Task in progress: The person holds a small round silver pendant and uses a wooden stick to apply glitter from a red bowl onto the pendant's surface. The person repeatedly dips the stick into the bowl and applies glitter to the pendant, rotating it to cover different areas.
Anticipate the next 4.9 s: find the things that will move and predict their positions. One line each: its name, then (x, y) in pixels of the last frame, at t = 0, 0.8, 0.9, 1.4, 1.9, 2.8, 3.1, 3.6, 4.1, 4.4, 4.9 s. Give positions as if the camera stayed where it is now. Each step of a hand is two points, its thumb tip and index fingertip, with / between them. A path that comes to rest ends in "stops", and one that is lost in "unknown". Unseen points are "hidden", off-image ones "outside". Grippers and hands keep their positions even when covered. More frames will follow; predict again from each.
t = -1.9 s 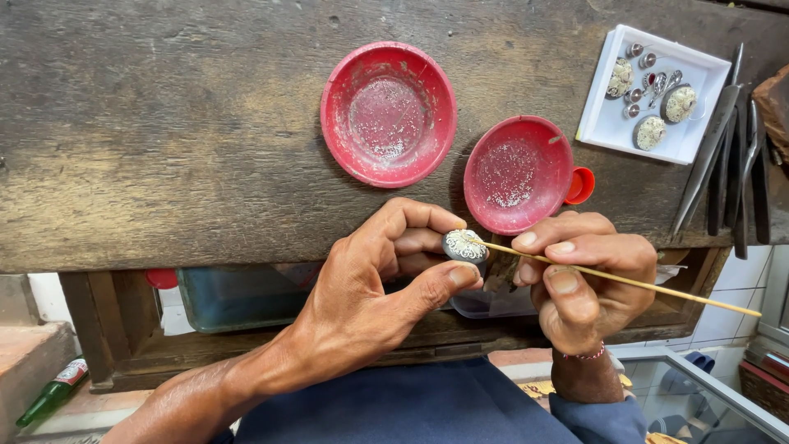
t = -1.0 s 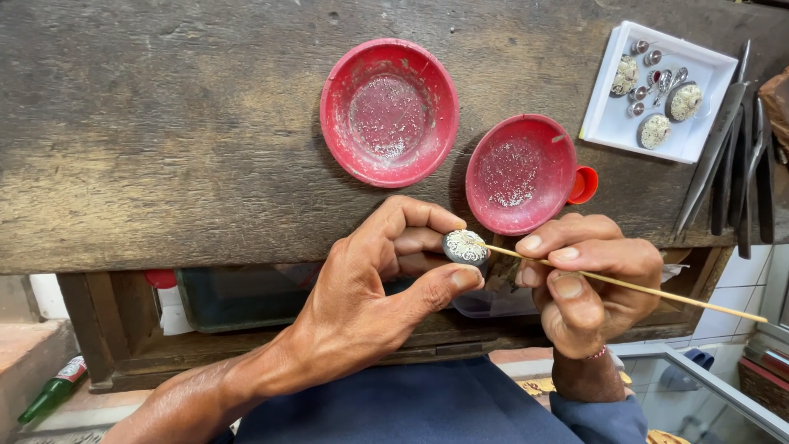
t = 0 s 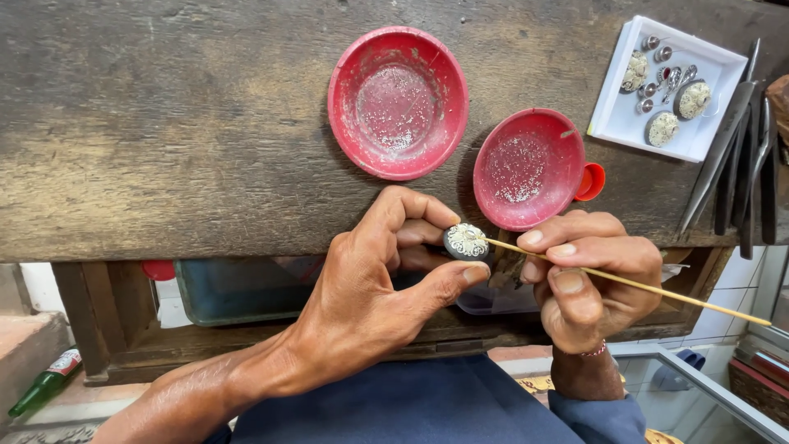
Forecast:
thin wooden stick: (625, 281) (624, 283) (624, 282) (627, 280) (632, 280) (644, 279) stops

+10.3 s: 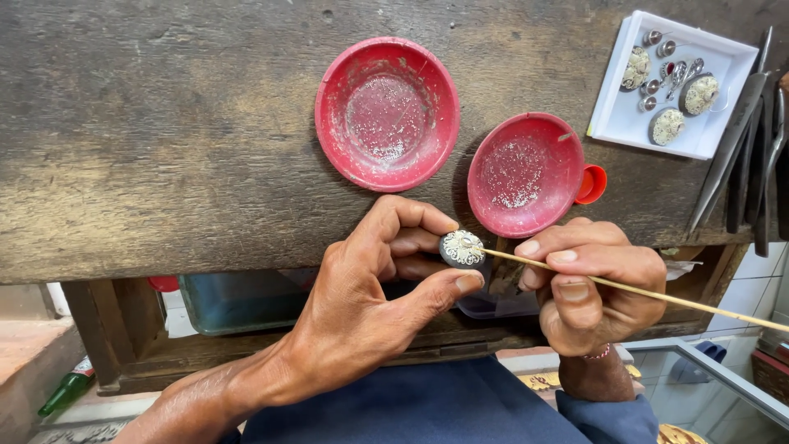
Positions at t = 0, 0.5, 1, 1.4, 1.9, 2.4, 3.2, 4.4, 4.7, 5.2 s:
thin wooden stick: (635, 290) (641, 288) (640, 287) (645, 289) (647, 288) (687, 280) (668, 258) (660, 260) (675, 268) (656, 282)
left hand: (473, 283)/(448, 236) (472, 281)/(453, 236) (471, 279)/(455, 235) (469, 280)/(454, 234) (462, 273)/(466, 227) (467, 274)/(471, 218) (467, 268)/(475, 208) (469, 271)/(466, 210) (467, 267)/(466, 213) (468, 273)/(468, 222)
right hand: (571, 267)/(569, 263) (572, 266)/(568, 258) (573, 265)/(565, 258) (577, 266)/(571, 260) (580, 264)/(573, 256) (609, 238)/(609, 230) (602, 221)/(599, 216) (591, 222)/(586, 219) (599, 228)/(594, 222) (603, 264)/(591, 257)

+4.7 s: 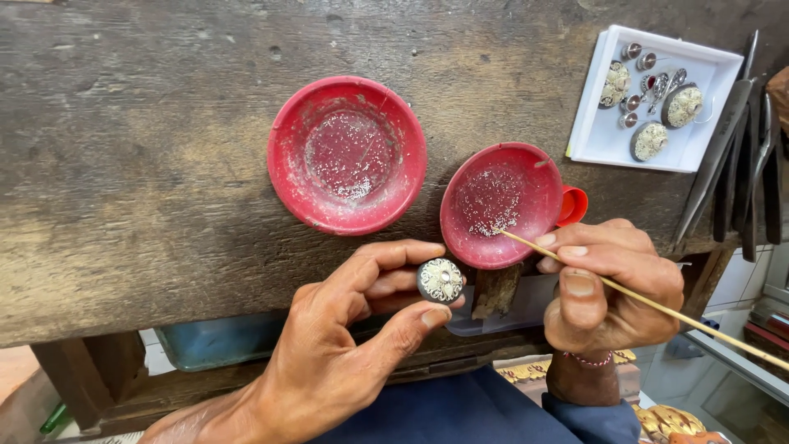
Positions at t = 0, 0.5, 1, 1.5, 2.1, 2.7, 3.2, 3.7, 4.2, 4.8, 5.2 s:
thin wooden stick: (656, 305) (636, 324) (631, 331) (629, 322) (626, 323) stops
left hand: (439, 314)/(436, 252) (440, 320)/(439, 263) (443, 324)/(440, 269) (443, 324)/(439, 268) (442, 323)/(438, 266) (439, 323)/(441, 267) (440, 322)/(442, 267) (439, 323)/(441, 267) (437, 325)/(442, 269) (444, 326)/(437, 268) (448, 328)/(436, 271)
right hand: (577, 261)/(573, 251) (581, 304)/(569, 293) (563, 309)/(554, 295) (557, 298)/(552, 289) (555, 299)/(550, 290) (559, 301)/(552, 289) (557, 301)/(549, 287) (557, 298)/(550, 286) (556, 301)/(549, 289) (552, 303)/(546, 289) (552, 300)/(543, 289)

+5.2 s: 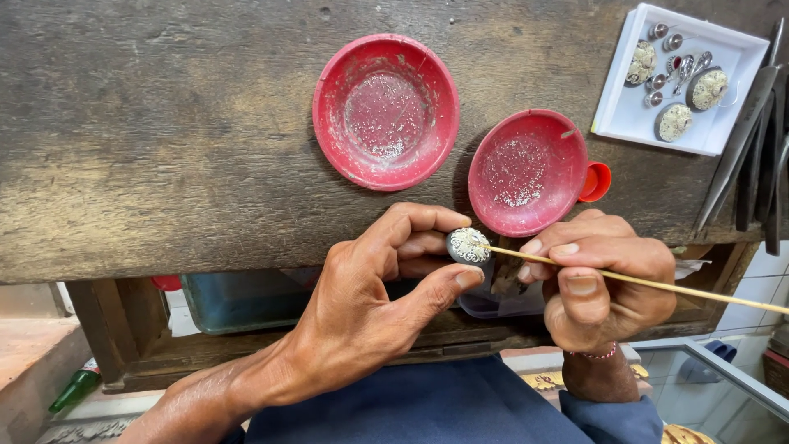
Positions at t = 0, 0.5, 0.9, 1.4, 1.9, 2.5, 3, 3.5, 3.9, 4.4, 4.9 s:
round silver filigree pendant: (469, 247) (469, 247) (469, 249) (473, 251) (470, 250) (469, 251) (461, 253) (463, 264) (460, 261) (461, 256) (460, 253)
thin wooden stick: (646, 281) (642, 281) (650, 283) (657, 284) (664, 285) (716, 292) (670, 306) (676, 301) (666, 291) (668, 277) (768, 241)
left hand: (475, 280)/(465, 228) (474, 278)/(465, 227) (475, 281)/(463, 232) (471, 277)/(474, 233) (465, 277)/(480, 223) (463, 281)/(483, 218) (462, 294)/(475, 228) (466, 302)/(478, 245) (465, 296)/(475, 245) (461, 294)/(474, 234) (456, 285)/(464, 230)
right hand: (577, 259)/(568, 252) (577, 260)/(569, 254) (585, 261)/(578, 252) (591, 261)/(580, 254) (603, 266)/(590, 254) (661, 249)/(662, 227) (645, 232)/(638, 231) (658, 234)/(653, 233) (645, 226)/(648, 220) (641, 218)/(651, 214) (734, 213)/(710, 204)

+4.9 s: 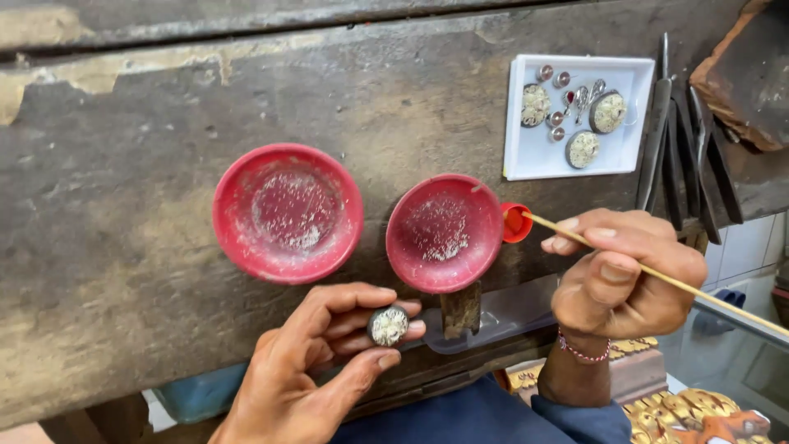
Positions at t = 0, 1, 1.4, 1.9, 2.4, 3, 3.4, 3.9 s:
thin wooden stick: (662, 276) (655, 268) (655, 266) (662, 267) (570, 371) (557, 385) stops
left hand: (389, 357)/(388, 303) (395, 355)/(390, 303) (397, 353)/(392, 300) (389, 352)/(389, 300) (368, 352)/(373, 316) (380, 353)/(378, 316) (386, 363)/(382, 317) (378, 354)/(384, 317)
right hand: (624, 256)/(614, 237) (583, 236)/(575, 228) (592, 236)/(586, 228) (622, 249)/(611, 236) (529, 361)/(534, 333) (494, 362)/(480, 336) (494, 366)/(480, 340) (489, 367)/(475, 341)

